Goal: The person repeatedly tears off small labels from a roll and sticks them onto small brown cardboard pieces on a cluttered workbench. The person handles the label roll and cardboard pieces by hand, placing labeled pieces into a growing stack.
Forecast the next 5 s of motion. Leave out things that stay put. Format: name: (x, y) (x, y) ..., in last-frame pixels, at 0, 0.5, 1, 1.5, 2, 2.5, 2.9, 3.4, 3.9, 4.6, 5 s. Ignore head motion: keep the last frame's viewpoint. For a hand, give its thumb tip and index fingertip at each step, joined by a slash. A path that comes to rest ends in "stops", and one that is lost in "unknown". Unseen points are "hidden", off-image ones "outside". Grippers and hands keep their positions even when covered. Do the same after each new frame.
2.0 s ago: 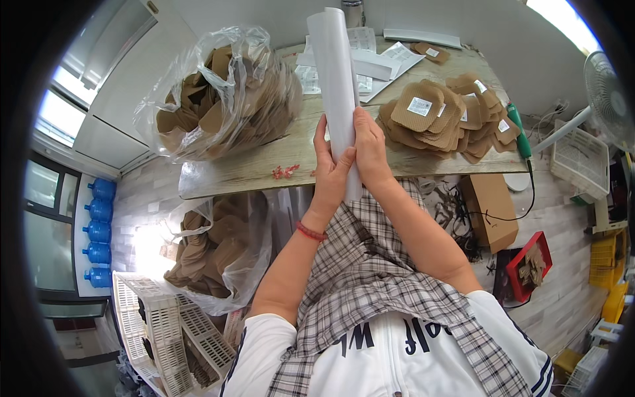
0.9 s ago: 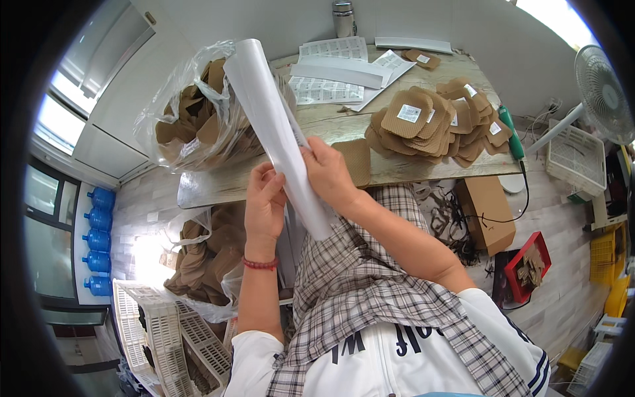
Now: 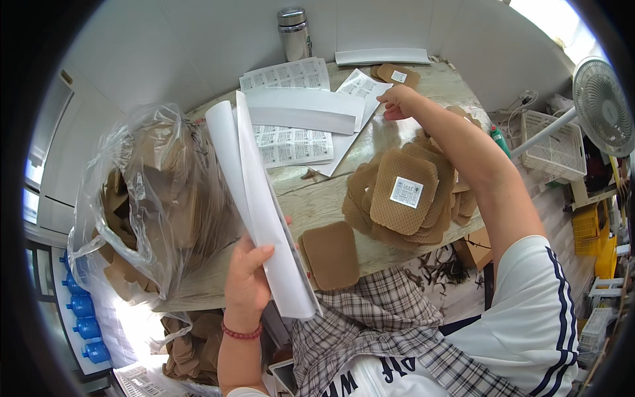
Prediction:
rolled white label sheets: (260, 203) (277, 151) (284, 121) stops
long white label sheet: (359, 104) (396, 50) outside (407, 372) (365, 334) (368, 338) (354, 334) (358, 342) (369, 355) (367, 350) (374, 343)
left hand: (269, 246)/(274, 217) (274, 148)/(280, 147) (279, 127)/(277, 126) (328, 373)/(332, 365) (303, 329)/(302, 324) (304, 343)/(295, 338) (312, 343)/(299, 330) (337, 349)/(329, 320) (317, 353)/(312, 346) (315, 369)/(331, 358) (338, 362)/(363, 346)
right hand: (373, 99)/(384, 105) (415, 36)/(414, 37) unknown

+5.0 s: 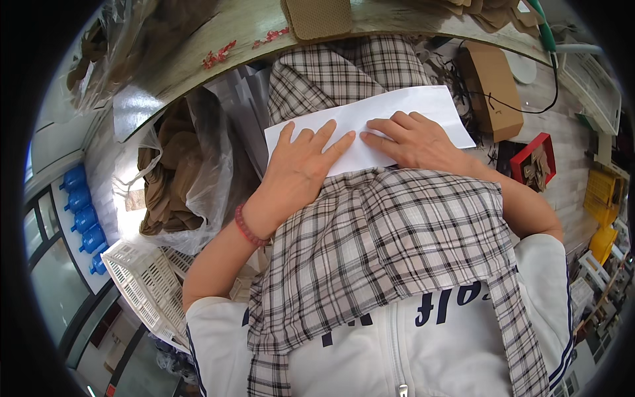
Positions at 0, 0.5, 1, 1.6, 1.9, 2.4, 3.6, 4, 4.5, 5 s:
long white label sheet: (365, 124) (346, 125) (352, 121) (348, 106) (342, 98) (341, 115) (326, 98) (309, 99) (294, 104) (293, 110)
small white printed label: hidden hidden hidden hidden (332, 96) (330, 105) (338, 34) (327, 37) (306, 32) (298, 36)
left hand: (316, 161)/(351, 137) (301, 133)/(301, 134) (287, 126)/(291, 123) (315, 114)/(319, 104) (311, 100)/(320, 89) (306, 109)/(313, 98) (289, 78)/(293, 75) (275, 81)/(278, 78) (260, 86)/(260, 85) (256, 89)/(259, 87)
right hand: (389, 151)/(373, 138) (402, 107)/(403, 93) (366, 131)/(366, 110) (357, 115)/(363, 99) (345, 95)/(348, 84) (346, 98)/(348, 91) (343, 14)/(348, 16) (329, 16)/(335, 17) (318, 19)/(324, 21) (309, 24)/(316, 23)

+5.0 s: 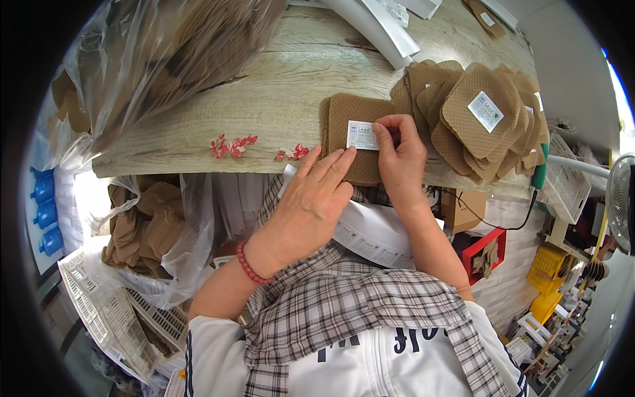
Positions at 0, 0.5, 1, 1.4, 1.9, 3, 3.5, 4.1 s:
long white label sheet: (369, 230) (365, 231) (371, 231) (361, 228) (355, 213) (342, 211) (340, 209) (341, 219)
brown cardboard piece: (360, 138) (360, 138) (360, 138) (335, 139) (335, 136) (485, 106) stops
small white printed label: (363, 136) (360, 138) (355, 135) (333, 126) (336, 120) (489, 106) stops
small white printed label: hidden hidden hidden hidden hidden (308, 189) (308, 191) (333, 208)
left hand: (334, 198)/(337, 196) (334, 200)/(336, 196) (333, 197)/(333, 196) (319, 192)/(317, 190) (314, 185)/(313, 181) (294, 197)/(297, 187) (290, 194)/(294, 188) (288, 194)/(287, 192)
right hand: (376, 126)/(381, 126) (372, 130)/(382, 120) (381, 118)/(385, 108) (355, 111)/(359, 107) (355, 100)/(364, 82) (328, 191)/(331, 189) (332, 195)/(331, 197) (353, 199)/(358, 199)

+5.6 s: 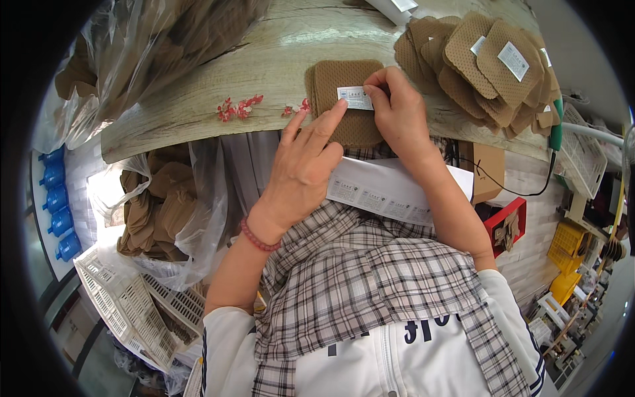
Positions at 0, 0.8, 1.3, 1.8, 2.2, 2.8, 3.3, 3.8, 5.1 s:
long white label sheet: (382, 189) (384, 191) (384, 186) (389, 181) (378, 181) (375, 178) (376, 178) (393, 175) (370, 183)
brown cardboard piece: (349, 101) (349, 101) (356, 100) (501, 49) (505, 56) stops
small white printed label: (355, 97) (357, 97) (358, 97) (506, 48) (508, 54) stops
small white printed label: hidden hidden hidden hidden (317, 174) (312, 172) (312, 171) (325, 180) (345, 103)
left hand: (330, 156)/(327, 159) (333, 153)/(330, 154) (330, 151)/(331, 151) (333, 160)/(328, 157) (307, 173)/(312, 168) (299, 167)/(303, 166) (298, 167)/(304, 167) (315, 167)/(313, 165) (309, 164)/(316, 159)
right hand: (368, 87)/(372, 84) (387, 70)/(389, 63) (392, 69)/(400, 67) (503, 60)/(521, 45) (340, 168)/(337, 161) (330, 170)/(327, 166) (328, 176)/(326, 176) (335, 201)/(329, 203) (356, 94)/(359, 93)

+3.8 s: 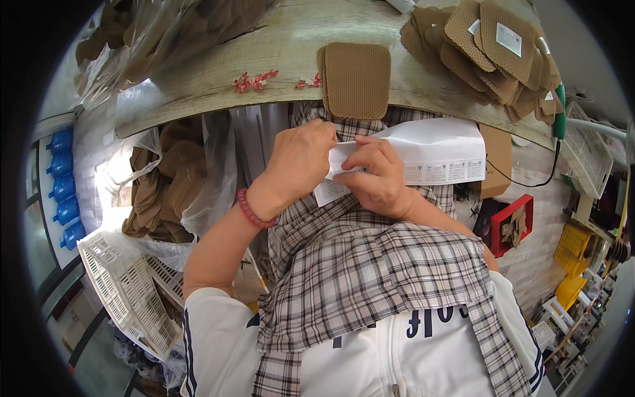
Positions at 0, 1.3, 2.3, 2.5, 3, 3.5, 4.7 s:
long white label sheet: (407, 155) (384, 159) (397, 161) (402, 160) (407, 158) (426, 148) (405, 164)
brown cardboard piece: (357, 80) (357, 80) (357, 80) (365, 84) (372, 80) (543, 66) hidden
small white printed label: (339, 159) (361, 87) (365, 89) (364, 86) (368, 76) (523, 51) hidden
left hand: (330, 144)/(328, 144) (325, 139)/(332, 135) (337, 140)/(343, 136) (341, 139)/(345, 135) (345, 127)/(344, 125) (356, 126)/(354, 123) (357, 179)/(374, 147)
right hand: (348, 178)/(343, 178) (372, 78)/(375, 77) (397, 64)/(401, 57) (390, 60)/(394, 60) (370, 65)/(386, 58) (522, 38)/(542, 33) (426, 166)/(408, 141)

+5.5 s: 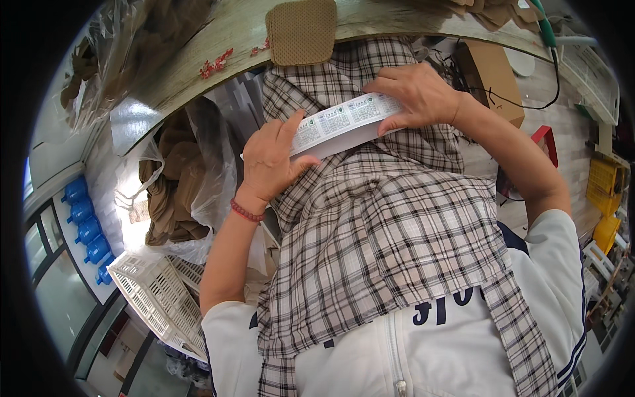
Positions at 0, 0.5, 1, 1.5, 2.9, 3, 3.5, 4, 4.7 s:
long white label sheet: (339, 121) (324, 139) (317, 139) (310, 140) (291, 157) (266, 143) (242, 137) stops
small white printed label: hidden hidden (370, 99) (350, 94) (360, 138) (351, 35) (320, 43) (320, 47) (322, 47)
left hand: (315, 149)/(301, 114) (319, 137)/(317, 123) (311, 129)/(309, 119) (312, 121)/(313, 108) (316, 126)/(312, 123) (318, 124)/(310, 122) (307, 111)/(299, 108) (302, 111)/(293, 108) (307, 107)/(301, 106)
right hand: (380, 135)/(373, 87) (371, 133)/(374, 109) (365, 109)/(360, 90) (357, 98)/(352, 85) (387, 108)/(391, 105) (377, 24)/(379, 28) (333, 26)/(338, 29) (332, 33)/(340, 33) (348, 29)/(352, 4)

